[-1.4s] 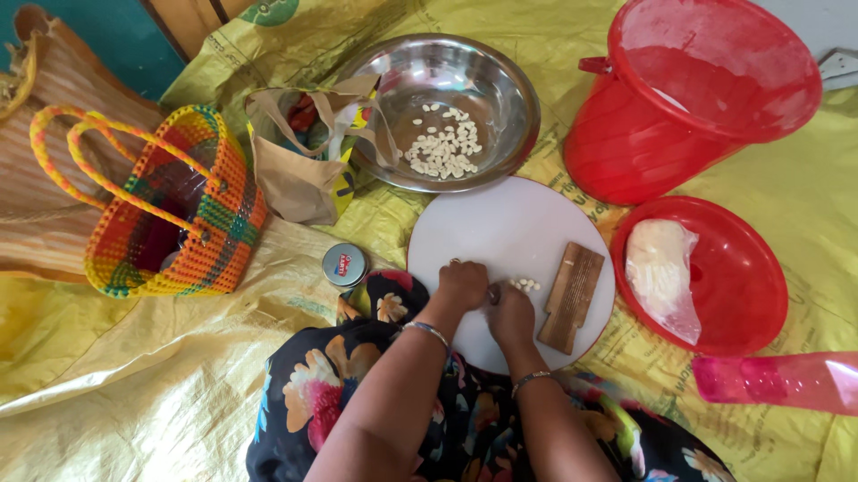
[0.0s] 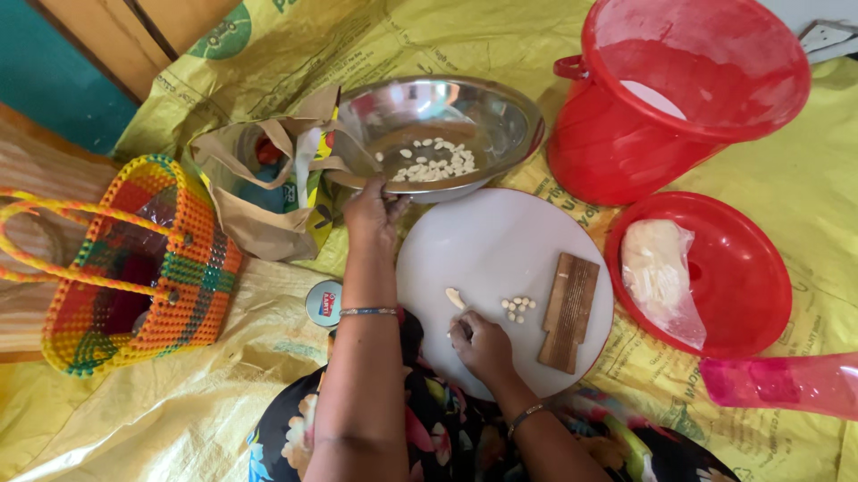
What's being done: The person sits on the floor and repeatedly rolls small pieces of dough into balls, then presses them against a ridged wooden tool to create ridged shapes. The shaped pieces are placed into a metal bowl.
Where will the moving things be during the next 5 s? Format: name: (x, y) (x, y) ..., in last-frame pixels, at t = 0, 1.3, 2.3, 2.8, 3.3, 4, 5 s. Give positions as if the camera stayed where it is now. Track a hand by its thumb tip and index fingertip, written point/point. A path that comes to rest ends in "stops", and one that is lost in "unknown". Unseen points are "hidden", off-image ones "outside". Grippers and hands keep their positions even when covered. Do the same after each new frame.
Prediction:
steel bowl: (432, 138) (563, 154) (442, 122) (459, 115) (433, 120) stops
small piece of dough: hidden hidden (614, 314) (595, 309) (580, 309) (572, 317) (563, 323)
left hand: (379, 173)/(383, 177) (323, 217)/(328, 205) (352, 188)/(356, 183) (384, 175)/(392, 173) (377, 182)/(380, 184) (404, 208)/(405, 210) (396, 211)/(377, 206)
right hand: (452, 327)/(455, 330) outside (608, 287)/(596, 280) (587, 282)/(578, 276) (573, 285)/(563, 281) (562, 295)/(553, 288) (556, 305)/(549, 294)

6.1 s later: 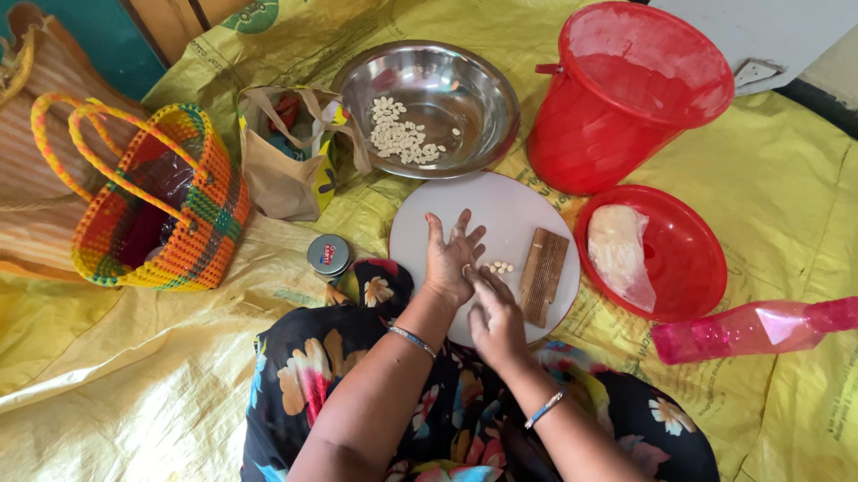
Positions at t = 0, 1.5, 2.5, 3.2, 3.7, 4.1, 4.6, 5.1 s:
small piece of dough: (469, 269) hidden hidden (503, 248) (511, 247) (496, 233) (488, 227) (490, 229)
left hand: (425, 220)/(470, 216) (451, 218)/(484, 224) (468, 219)/(511, 227) (492, 220)/(517, 242) (515, 260)/(512, 270) (496, 250)/(494, 259) (490, 256)/(489, 260) (488, 255)/(485, 262)
right hand: (481, 302)/(474, 271) (487, 316)/(485, 260) (495, 303)/(490, 248) (502, 270)/(520, 239) (507, 266)/(540, 230) (491, 258)/(516, 215) (486, 252)/(516, 212) (484, 254)/(513, 217)

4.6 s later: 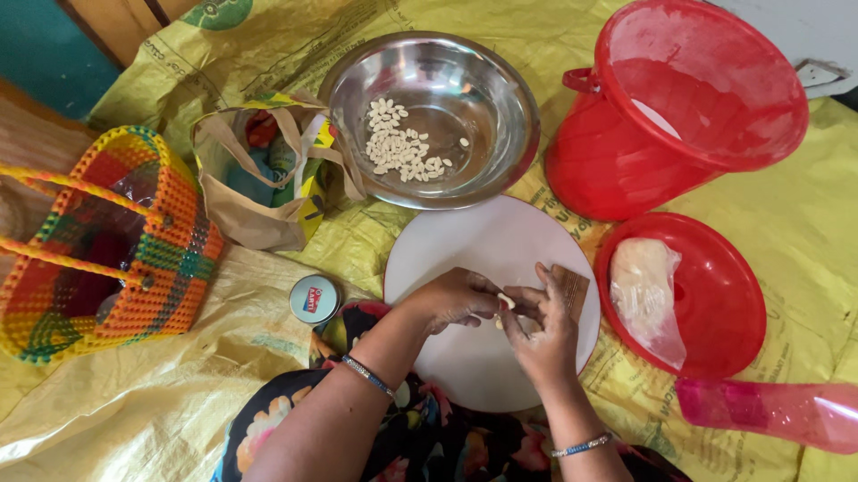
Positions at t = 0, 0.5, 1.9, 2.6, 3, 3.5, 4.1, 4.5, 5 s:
small piece of dough: (505, 300) (507, 299) hidden (521, 328) (518, 328) (518, 328) hidden hidden hidden
left hand: (506, 307)/(503, 306) (502, 305)/(498, 307) (480, 267)/(487, 280) (481, 293)/(484, 284) (479, 296)/(483, 290) (480, 302)/(480, 298) (488, 308)/(474, 319) (441, 307)/(436, 295) (463, 318)/(461, 305)
right hand: (501, 307)/(539, 262) (498, 307)/(535, 265) (536, 300)/(555, 277) (518, 323)/(520, 318) (535, 303)/(533, 298) (516, 322)/(519, 310) (485, 319)/(488, 310) (494, 313)/(501, 308) (485, 326)/(483, 315)

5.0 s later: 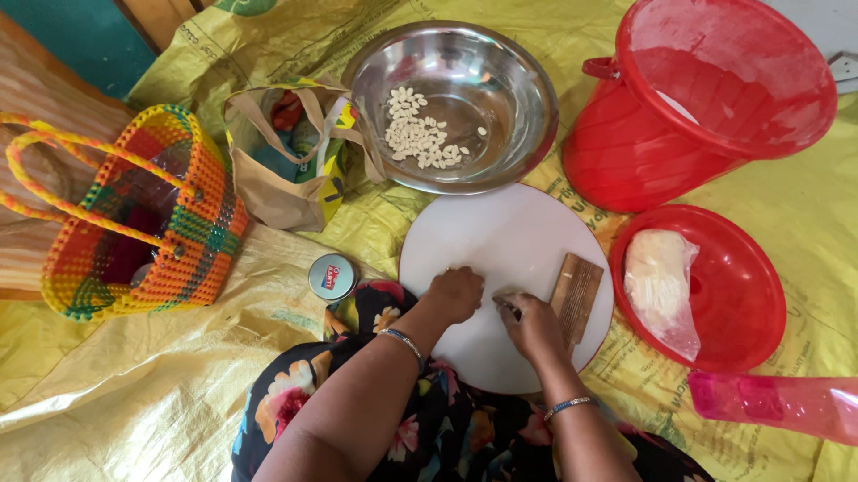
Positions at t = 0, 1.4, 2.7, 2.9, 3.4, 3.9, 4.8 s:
small dough ball: hidden (497, 294) (507, 280) (511, 284) (521, 277) (529, 277) (527, 272)
left hand: (476, 300)/(474, 289) (462, 288)/(463, 281) (504, 281)/(505, 278) (507, 283)/(507, 284) (513, 275)/(517, 268) (523, 281)/(526, 273) (521, 268)/(524, 277)
right hand: (498, 306)/(497, 296) (498, 298)/(501, 295) (517, 288)/(515, 281) (519, 288)/(520, 283) (526, 284)/(531, 269) stops

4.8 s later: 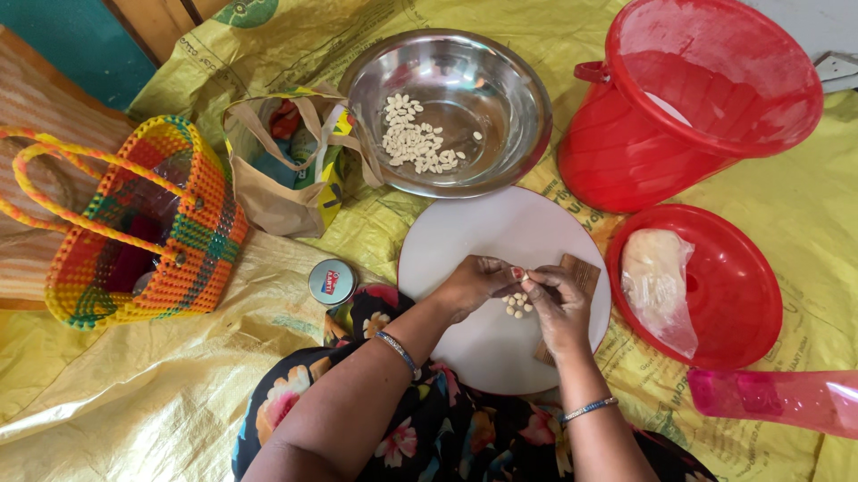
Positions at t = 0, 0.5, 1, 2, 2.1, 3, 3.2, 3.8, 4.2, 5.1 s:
small dough ball: (524, 274) (530, 272) (525, 276) (518, 288) (516, 291) (519, 280) (521, 279) (527, 272) (526, 276) (528, 285)
left hand: (518, 271)/(522, 279) (517, 258)/(527, 279) (524, 267)/(523, 282) (509, 280)/(516, 289) (507, 284)/(514, 293) (521, 277)/(512, 280) (522, 268)/(513, 281) (523, 278)/(530, 264) (524, 283)/(536, 267) (522, 290)/(527, 288)
right hand: (527, 284)/(530, 275) (528, 281)/(532, 269) (518, 283)/(526, 270) (518, 296)/(519, 284) (514, 301)/(519, 284) (522, 291)/(525, 281) (528, 280)/(524, 278) (541, 275)/(531, 271) (540, 274)/(538, 270) (533, 292)/(540, 269)

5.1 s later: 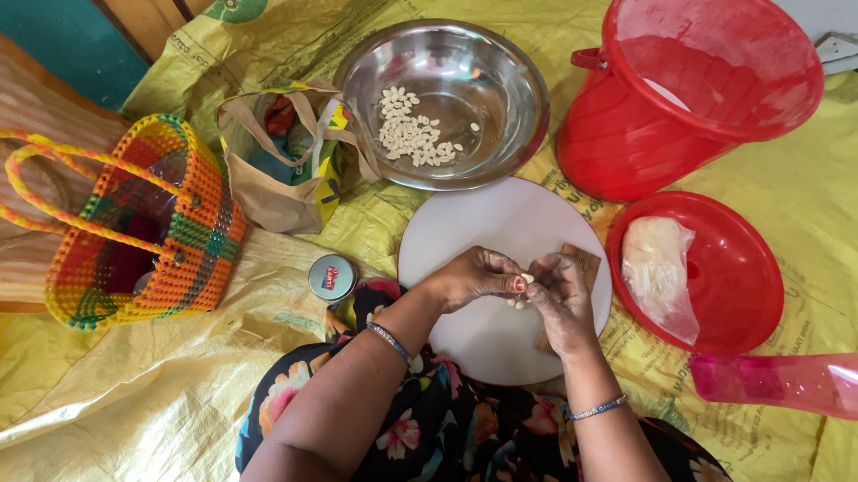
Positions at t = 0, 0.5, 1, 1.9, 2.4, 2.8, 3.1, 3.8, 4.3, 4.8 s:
small dough ball: (527, 278) (525, 280) (526, 275) (527, 276) (530, 277) (528, 278) (532, 281) (528, 297) (528, 297) hidden
left hand: (521, 283)/(526, 281) (511, 279)/(527, 282) (513, 261)/(526, 274) (521, 275)/(529, 273) (521, 273)/(529, 275) (523, 275)/(521, 277) (515, 276)/(515, 273) (479, 264)/(478, 265) (473, 277)/(456, 267) (453, 287)/(452, 273)
right hand: (531, 285)/(538, 262) (521, 285)/(524, 268) (524, 281)/(532, 267) (524, 285)/(533, 268) (524, 284)/(533, 269) (525, 285)/(532, 272) (532, 283)/(535, 278) (546, 282)/(548, 277) (530, 290)/(535, 289) (523, 296)/(524, 282)

